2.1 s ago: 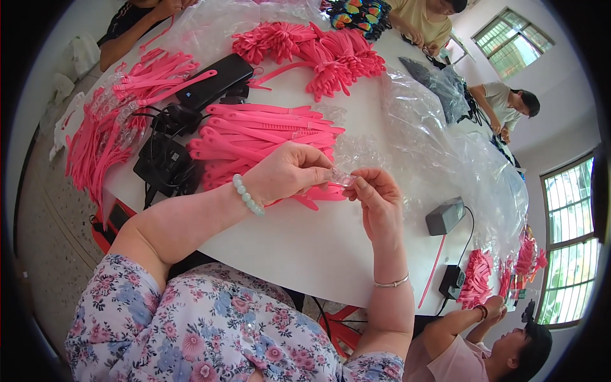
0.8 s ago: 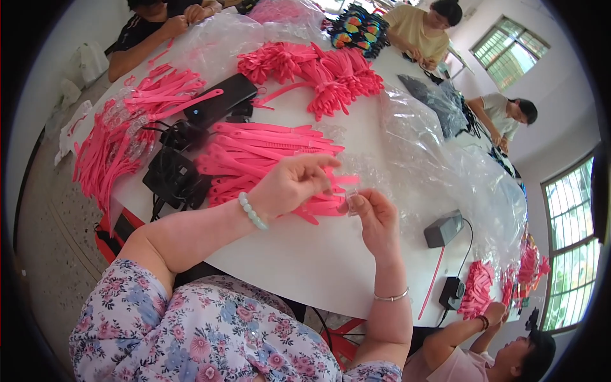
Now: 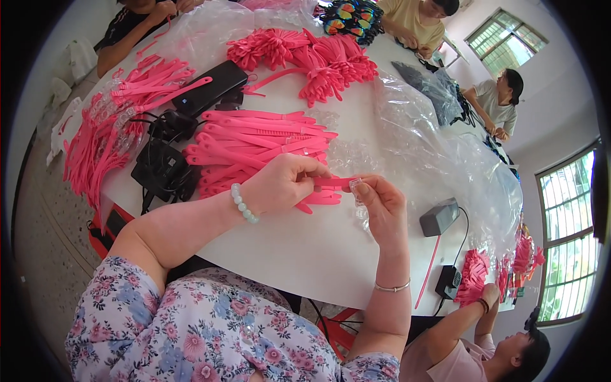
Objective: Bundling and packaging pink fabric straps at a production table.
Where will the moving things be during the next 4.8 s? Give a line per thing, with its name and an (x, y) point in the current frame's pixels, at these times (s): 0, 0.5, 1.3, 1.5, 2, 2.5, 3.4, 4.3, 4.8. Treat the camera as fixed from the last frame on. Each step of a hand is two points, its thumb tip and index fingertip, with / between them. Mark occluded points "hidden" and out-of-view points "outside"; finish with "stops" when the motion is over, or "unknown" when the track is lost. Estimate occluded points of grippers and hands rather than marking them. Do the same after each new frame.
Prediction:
clear plastic buckle: (356, 189) (344, 201) (342, 217) (348, 208) (349, 206) (357, 207) (338, 204) (340, 201) (338, 196)
pink strap: (323, 183) (322, 199) (275, 228) (317, 199) (330, 200) (343, 201) (333, 195) (307, 210) (326, 201)
left hand: (310, 183)/(327, 178) (328, 192)/(334, 189) (341, 208)/(338, 209) (339, 210)/(339, 201) (334, 205)/(338, 193) (338, 208)/(345, 193) (331, 207)/(326, 204) (321, 180)/(312, 181) (333, 185)/(325, 204)
right hand: (358, 183)/(353, 186) (347, 197)/(341, 200) (344, 214)/(341, 215) (350, 203)/(347, 207) (353, 198)/(345, 202) (368, 203)/(350, 201) (340, 200)/(337, 206) (345, 195)/(344, 205) (346, 189)/(344, 199)

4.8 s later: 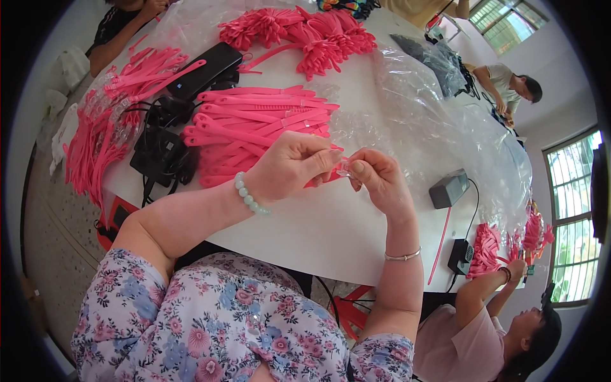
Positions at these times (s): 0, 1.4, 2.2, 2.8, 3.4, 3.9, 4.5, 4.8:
pink strap: (330, 174) (334, 172) (343, 172) (320, 168) (337, 173) (346, 173) (349, 178) (349, 180)
left hand: (337, 156)/(330, 176) (331, 156)/(335, 168) (329, 177)/(339, 157) (332, 178)/(342, 160) (337, 161)/(338, 155) (332, 167)/(332, 167) (339, 174)/(328, 177) (340, 176)/(333, 182)
right hand: (351, 160)/(349, 172) (360, 168)/(354, 178) (354, 173)/(359, 175) (340, 177)/(346, 177) (347, 169)/(353, 167) (337, 176)/(343, 162) (340, 182)/(345, 170) (337, 184)/(346, 172)

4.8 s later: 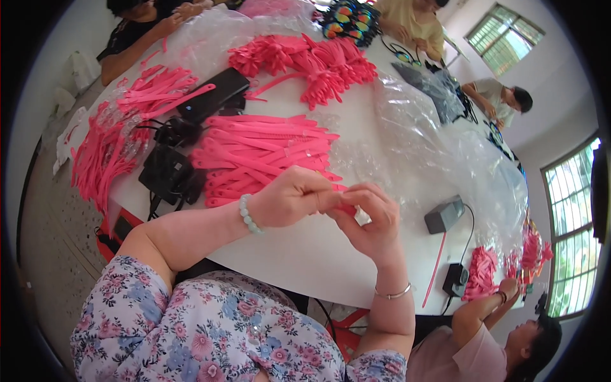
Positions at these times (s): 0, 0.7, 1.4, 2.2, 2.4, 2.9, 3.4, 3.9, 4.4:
clear plastic buckle: hidden hidden hidden hidden hidden (349, 131) (350, 110) (251, 117) (254, 118)
pink strap: (346, 208) (343, 201) (340, 200) (336, 200) (332, 200) (312, 182) (296, 217) (241, 183) (235, 187)
left hand: (337, 205)/(331, 210) (333, 193)/(333, 198) (335, 216)/(346, 200) (334, 211)/(343, 194) (330, 210)/(338, 195) (335, 150)/(346, 140) (316, 121)/(331, 121) (240, 126)/(253, 127) (251, 128)/(256, 130)
right hand: (334, 211)/(343, 200) (338, 207)/(351, 199) (345, 208)/(347, 205) (345, 205)/(350, 205) (342, 203)/(347, 193) (328, 197)/(327, 167) (314, 218)/(309, 208) (354, 133)/(349, 127) (318, 133)/(320, 125)

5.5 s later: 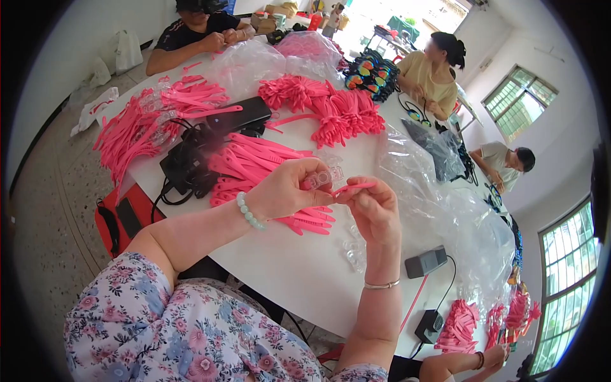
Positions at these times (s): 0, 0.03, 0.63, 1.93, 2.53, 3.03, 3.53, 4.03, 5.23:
clear plastic buckle: (324, 178) (324, 179) (330, 182) (323, 189) (314, 195) (313, 203) (313, 197) (314, 192) (308, 191)
pink strap: (307, 183) (308, 185) (309, 189) (268, 224) (276, 220) (281, 224) (263, 230) (269, 217) hidden
pink strap: (340, 192) (340, 193) (300, 221) (327, 227) (318, 228) (318, 230) (325, 239) (325, 226) (318, 217)
left hand: (329, 200)/(329, 185) (329, 201)/(329, 185) (334, 204)/(338, 188) (320, 184)/(330, 183) (308, 191)/(320, 188) (308, 196)/(320, 193) (310, 192)/(316, 185) (307, 187)/(317, 182) (314, 202)/(317, 187)
right hand: (364, 197)/(356, 188) (364, 195)/(356, 187) (385, 183)/(375, 179) (342, 192)/(340, 188) (327, 196)/(323, 196) (320, 198)/(316, 200) (318, 192)/(324, 198) (334, 187)/(330, 201) (342, 188)/(339, 203)

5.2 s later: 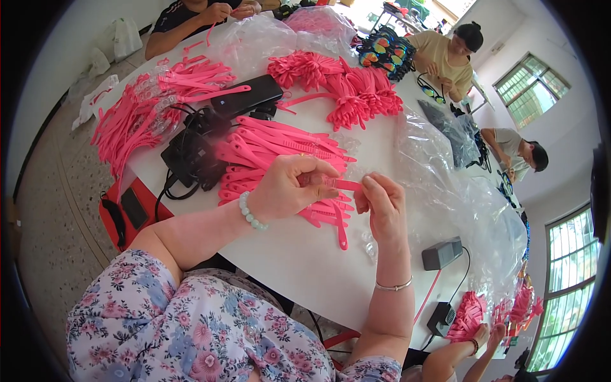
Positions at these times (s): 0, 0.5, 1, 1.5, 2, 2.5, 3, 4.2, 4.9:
pink strap: (339, 210) (341, 210) (336, 209) (334, 207) (336, 207) (340, 217) (340, 201) (346, 200) (349, 200)
left hand: (335, 194)/(338, 177) (339, 196)/(343, 177) (336, 192)/(340, 173) (335, 190)/(338, 173) (335, 191)/(341, 173) (334, 189)/(344, 173) (330, 190)/(339, 179) (324, 197)/(330, 190) (333, 197)/(336, 180)
right hand: (365, 179)/(361, 195) (356, 170)/(349, 193) (359, 168)/(356, 193) (360, 169)/(352, 195) (367, 167)/(362, 191) (357, 176)/(347, 192) (377, 177)/(354, 182) (340, 206)/(338, 193) (339, 207)/(339, 189)

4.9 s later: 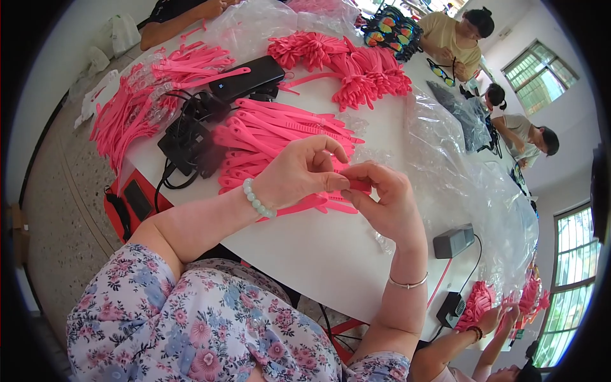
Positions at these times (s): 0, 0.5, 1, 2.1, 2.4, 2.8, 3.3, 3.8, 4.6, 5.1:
clear plastic buckle: hidden hidden hidden hidden (319, 181) (318, 182) (324, 179) (369, 165) (170, 92) (168, 97)
pink strap: (291, 208) (287, 209) (296, 213) (295, 218) (293, 219) (293, 219) (295, 217) (272, 207) (127, 129) (136, 124)
pink strap: (357, 185) (355, 187) (342, 175) (334, 180) (363, 211) (364, 211) (369, 209) (414, 202) (238, 76) (219, 81)
left hand: (340, 182)/(344, 164) (339, 185)/(341, 184) (341, 182)/(344, 165) (336, 187)/(337, 176) (334, 189)/(334, 182) (332, 187)/(336, 181) (334, 189)/(340, 174) (335, 176)/(341, 162) (133, 112)/(133, 101) (133, 115)/(129, 110)
right hand: (347, 192)/(347, 173) (347, 196)/(345, 174) (354, 187)/(349, 167) (348, 179)/(353, 180) (347, 179)/(355, 188) (350, 178)/(357, 187) (353, 178)/(358, 189) (407, 166)/(407, 178) (272, 71)/(267, 71) (234, 71)/(231, 62)

